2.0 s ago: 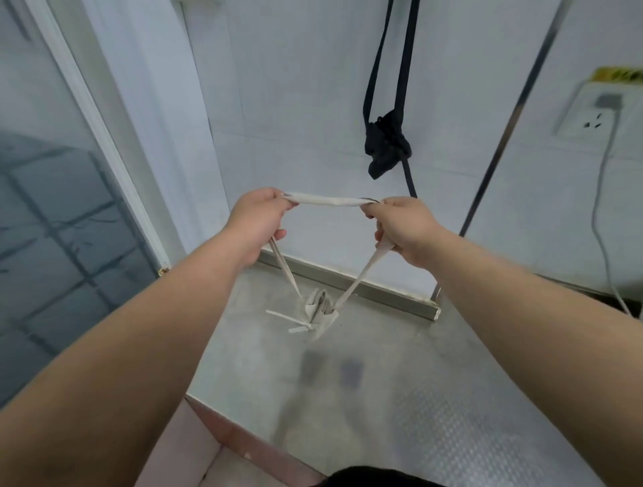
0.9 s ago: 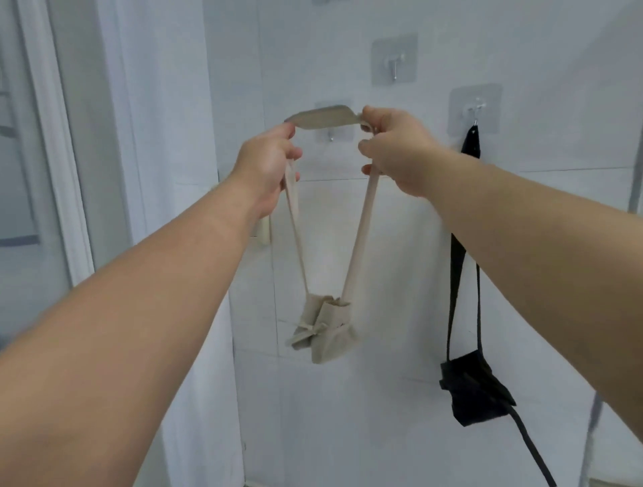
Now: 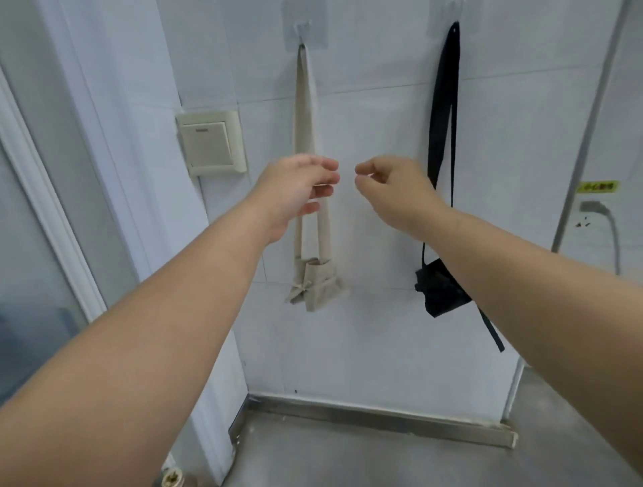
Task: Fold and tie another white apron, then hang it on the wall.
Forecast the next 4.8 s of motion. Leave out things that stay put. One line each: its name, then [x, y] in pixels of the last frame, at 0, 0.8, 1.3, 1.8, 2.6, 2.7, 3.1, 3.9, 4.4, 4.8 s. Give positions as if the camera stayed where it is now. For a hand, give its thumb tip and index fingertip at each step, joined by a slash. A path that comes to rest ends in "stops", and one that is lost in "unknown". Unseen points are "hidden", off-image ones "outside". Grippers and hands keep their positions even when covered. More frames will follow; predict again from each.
left hand: [332, 173]/[340, 167] outside outside outside outside outside outside outside unknown
right hand: [357, 169]/[350, 163] outside outside outside outside outside outside unknown

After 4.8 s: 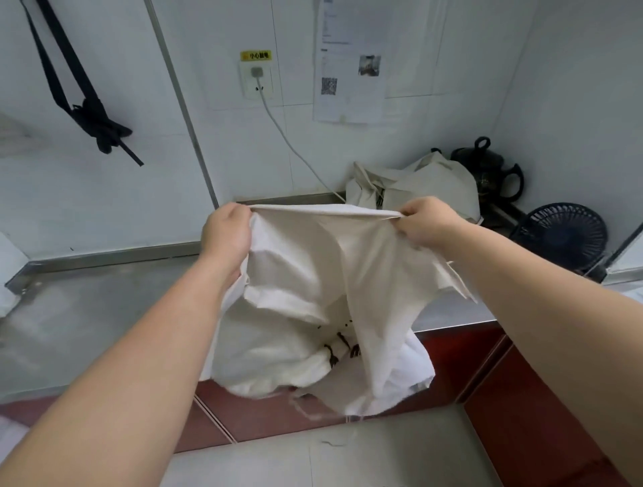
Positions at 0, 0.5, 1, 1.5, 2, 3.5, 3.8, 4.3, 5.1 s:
white apron with utensil print: [327, 301] [347, 322] [336, 319] [342, 336] [318, 311] [355, 313] [356, 296] [367, 305] [401, 347]
left hand: [244, 214]/[247, 223] [303, 239]/[269, 220] [287, 198]/[292, 208] [241, 338]/[247, 284] [277, 233]/[289, 219] [337, 236]/[335, 215] [344, 226]/[360, 228] [314, 224]/[312, 215] [282, 271]/[286, 269]
right hand: [397, 219]/[396, 233] [373, 207]/[371, 220] [356, 311]/[356, 245] [372, 230]/[357, 220] [386, 282]/[386, 288] [346, 227]/[338, 225] [344, 217]/[341, 206] [424, 179]/[426, 192] [440, 216]/[445, 232]

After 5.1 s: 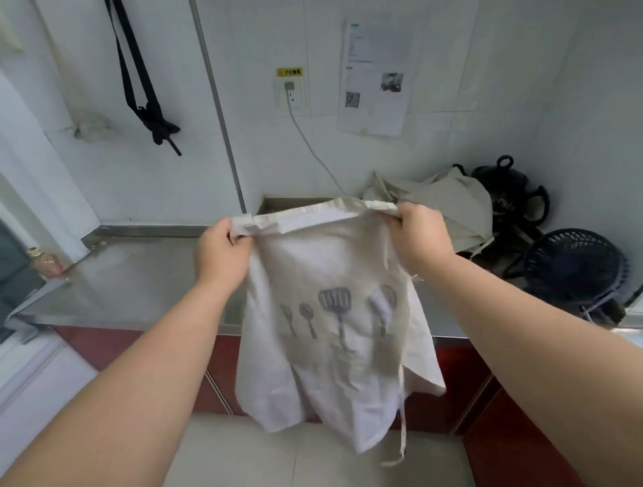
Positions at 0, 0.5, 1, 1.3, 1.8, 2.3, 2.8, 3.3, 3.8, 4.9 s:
white apron with utensil print: [332, 321] [336, 291] [329, 273] [327, 257] [324, 271] [325, 295] [325, 287] [322, 281] [322, 279] [318, 278]
left hand: [246, 241]/[249, 240] [257, 194]/[269, 194] [269, 165]/[262, 153] [282, 158]/[279, 149] [286, 208]/[287, 205] [282, 245]/[280, 248] [271, 252]/[279, 245] [268, 275]/[273, 270] [286, 316]/[277, 300] [328, 309]/[315, 301]
right hand: [389, 213]/[395, 229] [408, 183]/[401, 191] [377, 158]/[370, 156] [363, 153]/[359, 154] [320, 201]/[340, 186] [304, 252]/[305, 249] [315, 232]/[320, 228] [316, 256]/[316, 257] [325, 300]/[335, 295] [342, 299]/[334, 294]

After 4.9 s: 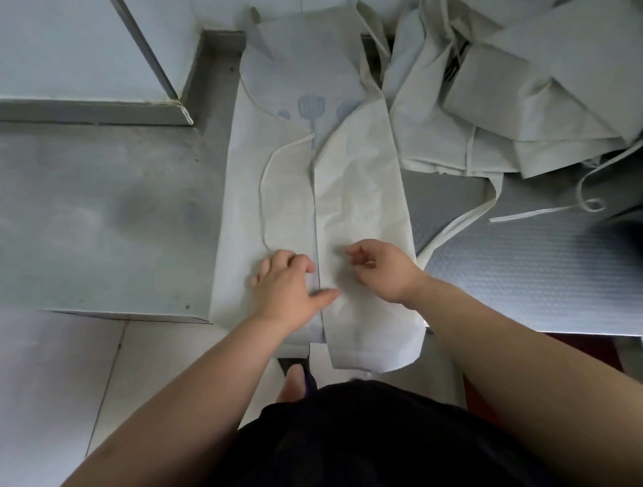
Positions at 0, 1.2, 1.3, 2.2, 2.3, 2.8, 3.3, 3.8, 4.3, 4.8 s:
white apron with utensil print: [313, 201] [312, 199] [311, 197] [315, 204] [315, 204] [320, 192] [320, 189] [312, 188] stops
left hand: [336, 285]/[314, 264] [367, 267]/[395, 239] [407, 278]/[424, 272] [308, 175]/[314, 169] [303, 150]/[307, 145] [348, 126]/[351, 124] [321, 130]/[318, 130] [250, 103]/[249, 105] [287, 163]/[284, 164] [270, 144]/[264, 152]
right hand: [360, 266]/[344, 251] [390, 312]/[388, 311] [388, 314]/[390, 310] [376, 178]/[378, 189] [365, 144]/[368, 145] [352, 142]/[367, 129] [331, 134]/[356, 126] [299, 135]/[289, 126] [300, 129]/[307, 129] [301, 114]/[300, 114]

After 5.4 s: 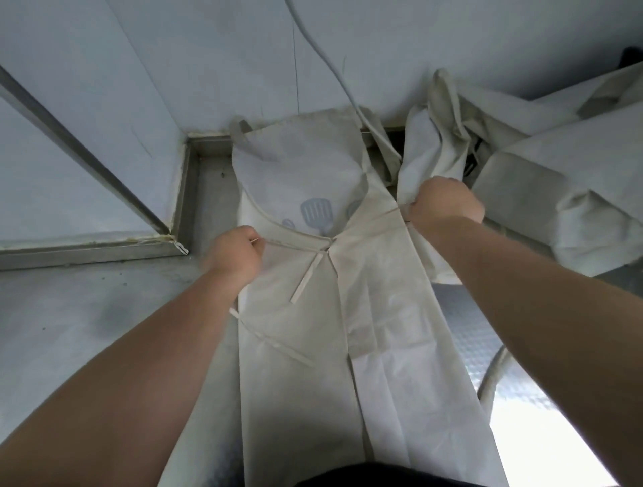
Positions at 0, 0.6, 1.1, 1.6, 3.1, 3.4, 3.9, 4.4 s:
white apron with utensil print: [340, 301] [338, 300] [339, 301] [341, 299] [340, 319] [331, 288] [332, 297] [333, 297]
left hand: [259, 236]/[257, 242] [232, 218]/[230, 218] [239, 233]/[237, 223] [296, 248]/[293, 221] [307, 353]/[277, 317] [298, 314]/[272, 284] [336, 365]/[312, 355] [333, 359]/[329, 356]
right hand: [420, 205]/[421, 204] [439, 161]/[437, 140] [419, 227]/[439, 207] [348, 232]/[341, 221] [368, 336]/[373, 297] [351, 300]/[365, 275] [342, 362]/[357, 345] [347, 367]/[356, 341]

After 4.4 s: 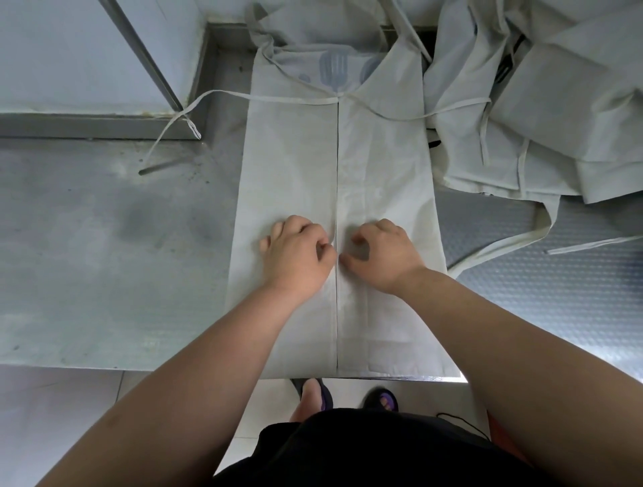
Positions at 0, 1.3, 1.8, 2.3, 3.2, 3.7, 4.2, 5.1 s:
white apron with utensil print: [338, 201] [339, 230] [338, 200] [337, 195] [341, 209] [339, 208] [339, 205] [337, 178]
left hand: [328, 244]/[325, 243] [298, 381]/[318, 339] [302, 307]/[307, 299] [326, 327]/[338, 320] [338, 326]/[331, 315] [237, 346]/[257, 314] [322, 354]/[318, 309] [253, 271]/[243, 275]
right hand: [341, 254]/[354, 238] [364, 376]/[348, 334] [373, 316]/[366, 311] [369, 314]/[373, 315] [352, 334]/[365, 342] [338, 330]/[358, 333] [352, 324]/[355, 321] [408, 273]/[416, 266]

